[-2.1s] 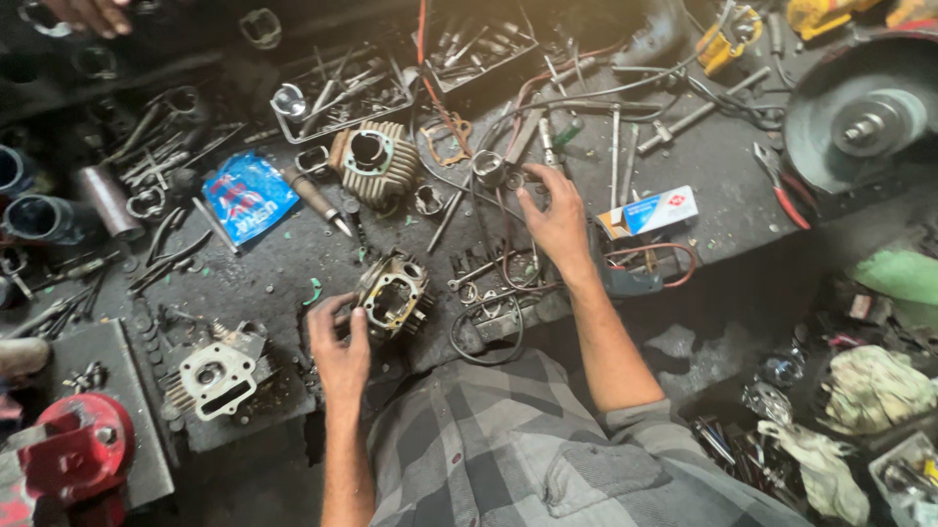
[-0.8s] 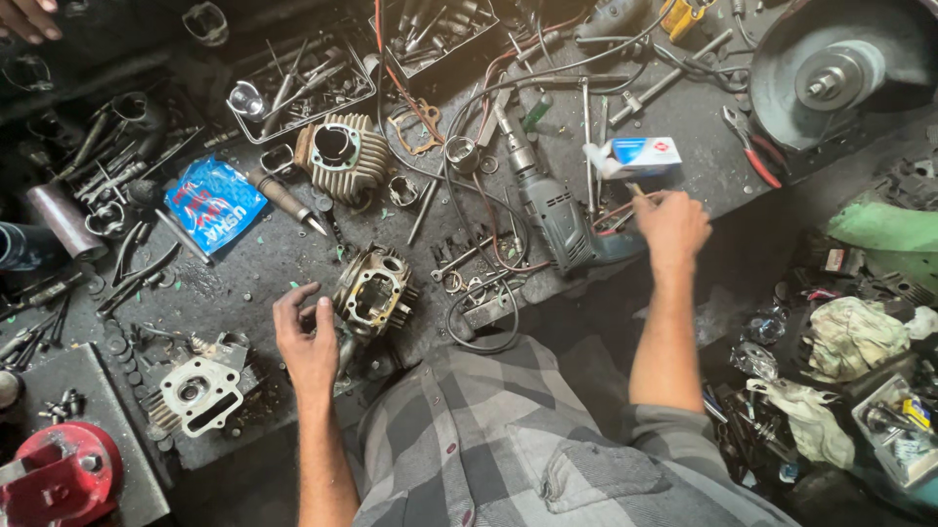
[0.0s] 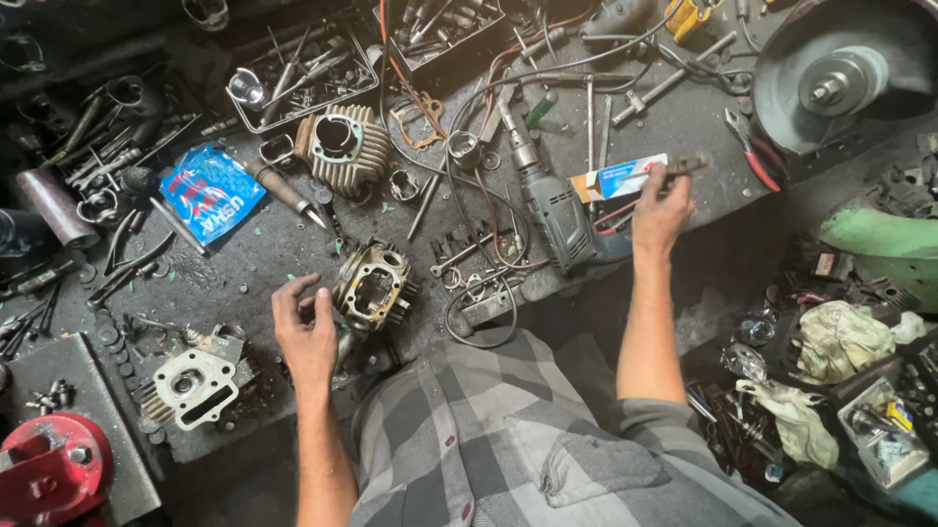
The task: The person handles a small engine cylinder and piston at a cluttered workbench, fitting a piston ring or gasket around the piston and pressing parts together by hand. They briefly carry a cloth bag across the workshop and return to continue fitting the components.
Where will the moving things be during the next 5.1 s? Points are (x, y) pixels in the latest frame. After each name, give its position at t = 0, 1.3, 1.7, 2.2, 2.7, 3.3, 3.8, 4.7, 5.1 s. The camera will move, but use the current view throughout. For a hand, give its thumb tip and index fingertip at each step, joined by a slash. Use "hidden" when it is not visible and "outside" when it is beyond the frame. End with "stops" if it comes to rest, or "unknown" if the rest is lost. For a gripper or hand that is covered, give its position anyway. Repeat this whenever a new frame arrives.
blue and white cardboard box: (627, 177) (470, 238) (493, 259) (602, 163) (677, 107) (653, 129) stops
thin metal scraper blade: (677, 168) (684, 188) (564, 198) (676, 171) (669, 149) (440, 259) (407, 294) (403, 289) (410, 294)
left hand: (323, 292)/(312, 278) (471, 283)/(438, 232) (470, 295)/(433, 247) (419, 271)/(398, 239) (368, 301)/(365, 288) (325, 319)/(309, 307) (380, 301)/(333, 274) (388, 297)/(344, 274) (392, 308)/(341, 272)
right hand: (666, 151)/(669, 156) (690, 193)/(675, 180) (571, 232)/(567, 205) (625, 160)/(673, 160) (642, 111)/(690, 86) (441, 266)/(437, 245) (398, 305)/(394, 291) (398, 298)/(407, 283) (402, 309)/(414, 293)

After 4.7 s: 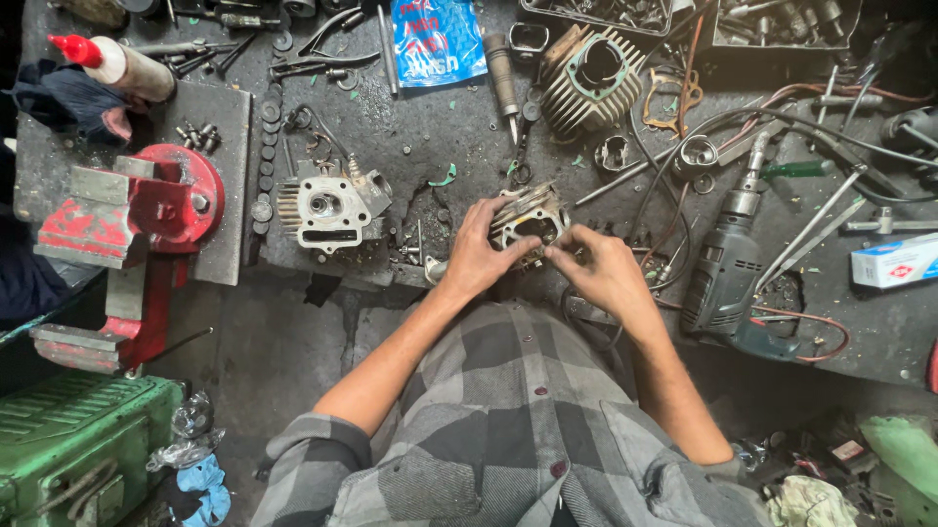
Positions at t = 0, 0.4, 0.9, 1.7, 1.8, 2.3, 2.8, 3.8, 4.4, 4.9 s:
thin metal scraper blade: (557, 249) (560, 258) (562, 255) (569, 255) (566, 255) (568, 254) (589, 248) (539, 278) (531, 280) (530, 287)
left hand: (538, 246)/(512, 198) (535, 259)/(513, 196) (542, 249)/(519, 193) (552, 244)/(525, 191) (551, 248)/(525, 190) (553, 247)/(524, 183) (513, 281)/(502, 192) (540, 282)/(521, 202) (533, 284)/(533, 205) (530, 287)/(523, 203)
right hand: (549, 254)/(563, 246) (545, 266)/(562, 259) (548, 257)/(567, 256) (555, 256)/(571, 261) (553, 258)/(567, 260) (556, 258)/(573, 260) (595, 264)/(600, 260) (540, 286)/(552, 284) (535, 291)/(543, 289) (533, 295)/(546, 295)

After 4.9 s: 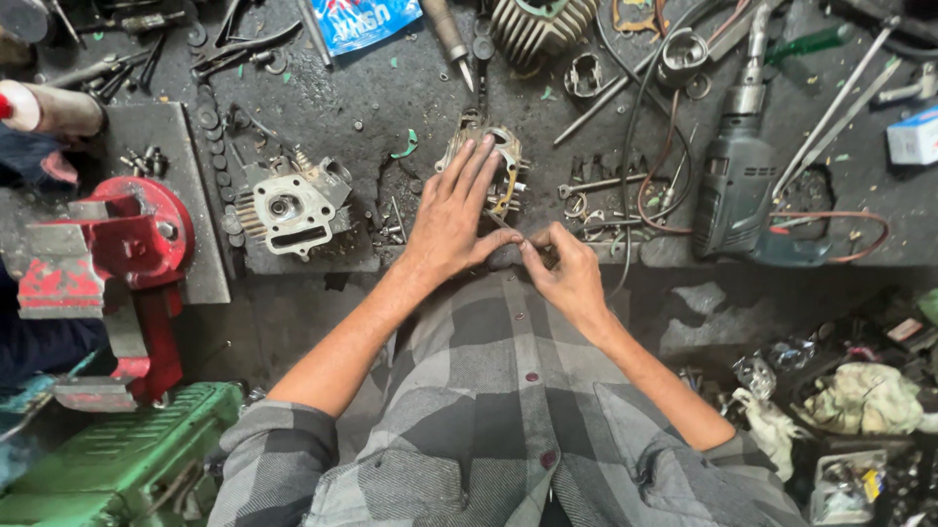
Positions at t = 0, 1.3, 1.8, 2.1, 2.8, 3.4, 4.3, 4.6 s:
thin metal scraper blade: (520, 239) (516, 242) (520, 241) (520, 242) (527, 243) (540, 225) (559, 191) (561, 190)
left hand: (519, 240)/(491, 151) (517, 248)/(496, 152) (523, 243)/(509, 144) (523, 246)/(500, 140) (527, 240)/(504, 148) (535, 223)/(501, 137) (550, 193)/(499, 135) (553, 196)/(498, 141)
right hand: (525, 246)/(539, 244) (520, 251)/(531, 252) (524, 251)/(539, 255) (524, 253)/(538, 257) (530, 248)/(541, 253) (541, 232)/(555, 233) (561, 203)/(575, 194) (561, 201)/(572, 192)

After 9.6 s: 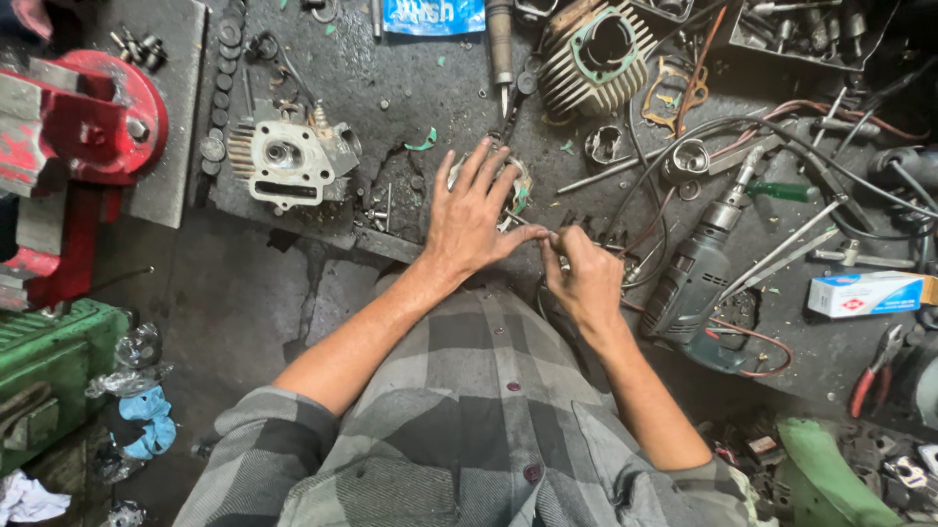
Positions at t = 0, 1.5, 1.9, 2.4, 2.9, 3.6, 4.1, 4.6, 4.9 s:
thin metal scraper blade: (548, 237) (557, 220) (554, 233) (548, 209) (553, 201) (549, 243) (526, 220) (504, 220) (523, 214)
left hand: (545, 235)/(512, 167) (544, 217)/(510, 164) (539, 223)/(511, 165) (538, 214)/(510, 158) (538, 204)/(510, 149) (478, 252)/(452, 161) (483, 250)/(461, 161) (479, 254)/(461, 172) (479, 249)/(448, 172)
right hand: (545, 242)/(560, 245) (550, 230)/(568, 227) (543, 232)/(563, 232) (543, 223)/(563, 220) (543, 212)/(560, 207) (535, 248)/(553, 244) (515, 226)/(528, 213) (511, 235)/(521, 227) (515, 225)/(525, 217)

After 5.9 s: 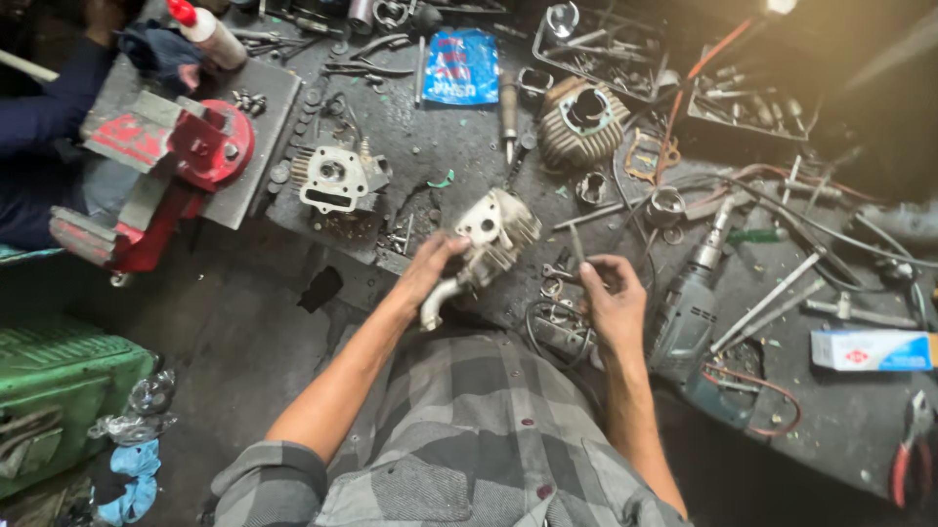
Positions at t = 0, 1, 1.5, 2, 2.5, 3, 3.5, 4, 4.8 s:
grimy cylinder head with intake pipe: (494, 234) (501, 232) (498, 231) (508, 226) (526, 252) (518, 250) (517, 250) (516, 251) (436, 54)
thin metal scraper blade: (579, 250) (583, 245) (589, 233) (590, 240) (614, 247) (539, 275) (547, 258) (561, 232) (577, 254)
left hand: (468, 241)/(464, 236) (481, 278)/(485, 228) (476, 271)/(440, 217) (450, 234)/(477, 257) (490, 290)/(471, 251) (486, 284)/(471, 236) (488, 284)/(473, 238) (489, 285)/(474, 238) (457, 72)/(417, 81)
right hand: (582, 267)/(586, 264) (587, 263)/(594, 257) (579, 247)/(587, 241) (580, 256)/(587, 250) (607, 261)/(610, 258) (551, 274)/(561, 267) (541, 268)/(554, 259) (557, 246)/(570, 237) (584, 269)/(589, 261)

